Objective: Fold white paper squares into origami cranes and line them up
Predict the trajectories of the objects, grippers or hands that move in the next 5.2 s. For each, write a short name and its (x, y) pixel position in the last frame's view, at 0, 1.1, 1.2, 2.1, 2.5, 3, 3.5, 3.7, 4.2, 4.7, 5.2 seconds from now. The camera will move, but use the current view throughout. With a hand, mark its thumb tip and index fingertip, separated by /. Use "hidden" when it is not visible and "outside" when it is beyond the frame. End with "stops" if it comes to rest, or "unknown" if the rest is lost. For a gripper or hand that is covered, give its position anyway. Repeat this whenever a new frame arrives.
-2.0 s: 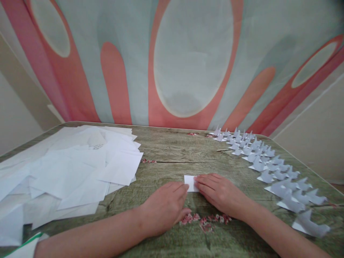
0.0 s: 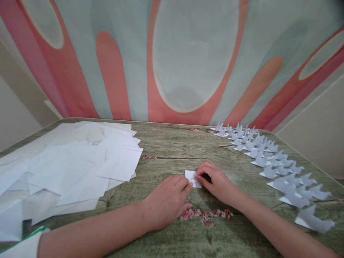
right hand: (197, 177)/(198, 179) (199, 177)/(198, 180) (199, 177)/(198, 179) (199, 178)/(199, 179) (198, 179)/(199, 180) (198, 178)/(198, 180) (198, 178)/(198, 180) (199, 178)/(199, 180) (199, 177)/(198, 176) (201, 191)/(191, 184) (206, 187)/(200, 184)

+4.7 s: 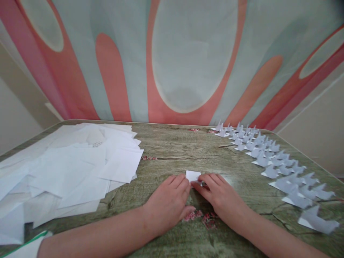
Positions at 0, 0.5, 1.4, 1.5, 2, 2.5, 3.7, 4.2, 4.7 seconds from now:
left hand: (195, 210)/(191, 188) (194, 209)/(190, 187) (193, 211)/(189, 189) (193, 210)/(189, 189) (184, 186)/(192, 176) (185, 190)/(194, 178) (188, 190)/(189, 191) (188, 185)/(188, 187) (190, 188)/(190, 190)
right hand: (202, 192)/(193, 185) (207, 187)/(201, 185) (205, 187)/(199, 180) (205, 188)/(198, 180) (206, 188)/(198, 180) (206, 188)/(196, 181) (199, 192)/(192, 190) (200, 190)/(196, 192) (201, 187)/(197, 190)

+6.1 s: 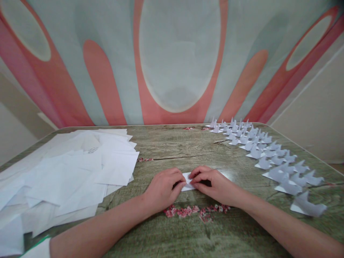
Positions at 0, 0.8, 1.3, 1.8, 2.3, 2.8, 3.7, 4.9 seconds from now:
left hand: (184, 184)/(185, 187) (185, 185)/(186, 183) (185, 180)/(185, 183) (183, 180)/(185, 177) (182, 184)/(186, 182) (190, 207)/(189, 185) (189, 207)/(187, 186) (183, 180)/(190, 172)
right hand: (195, 185)/(190, 188) (194, 185)/(192, 188) (197, 185)/(192, 184) (207, 196)/(187, 188) (204, 196)/(187, 188) (204, 196)/(189, 187) (211, 197)/(189, 188) (209, 199)/(188, 189)

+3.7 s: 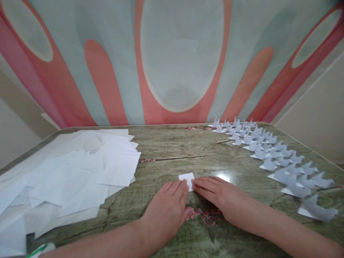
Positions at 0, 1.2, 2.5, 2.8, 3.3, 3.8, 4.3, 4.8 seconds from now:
left hand: (192, 209)/(190, 188) (186, 181)/(192, 173) (184, 197)/(190, 188) (177, 197)/(184, 185) (181, 193)/(186, 186) (182, 200)/(189, 186) (181, 203)/(189, 186) (180, 200)/(187, 185)
right hand: (215, 199)/(192, 190) (213, 201)/(191, 191) (200, 200)/(191, 190) (201, 201)/(191, 190) (202, 200)/(192, 191) (207, 198)/(192, 193) (209, 184)/(193, 187) (202, 193)/(192, 191)

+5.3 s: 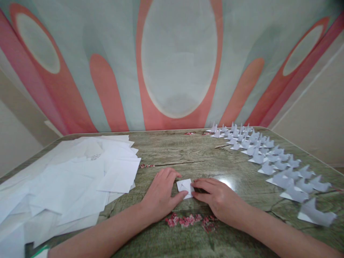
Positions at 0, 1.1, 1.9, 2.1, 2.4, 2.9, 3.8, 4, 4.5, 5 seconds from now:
small folded white paper: (185, 188) (188, 191) (191, 194) (192, 191) stops
left hand: (184, 192)/(182, 181) (190, 198)/(189, 190) (189, 198)/(191, 197) (191, 200)/(192, 195) (188, 197)/(190, 197) (188, 198)/(189, 201) stops
right hand: (200, 198)/(191, 197) (194, 196)/(200, 202) (198, 195)/(196, 197) (200, 194)/(198, 195) (200, 192)/(202, 197) (199, 194)/(200, 198) (200, 189)/(198, 191) (199, 193)/(198, 194) (200, 193)/(195, 197) (205, 191)/(197, 197)

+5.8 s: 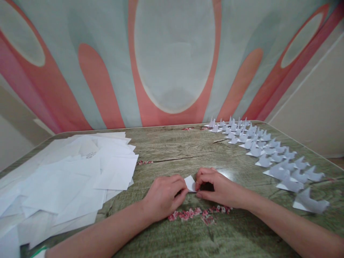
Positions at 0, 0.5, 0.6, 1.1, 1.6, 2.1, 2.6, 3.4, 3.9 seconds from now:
left hand: (186, 191)/(186, 194) (186, 190)/(187, 193) (186, 191)/(187, 193) (186, 191)/(187, 193) (186, 191)/(187, 193) (186, 191)/(187, 193) (186, 190)/(187, 193) (187, 197)/(194, 190) (197, 224)/(194, 192)

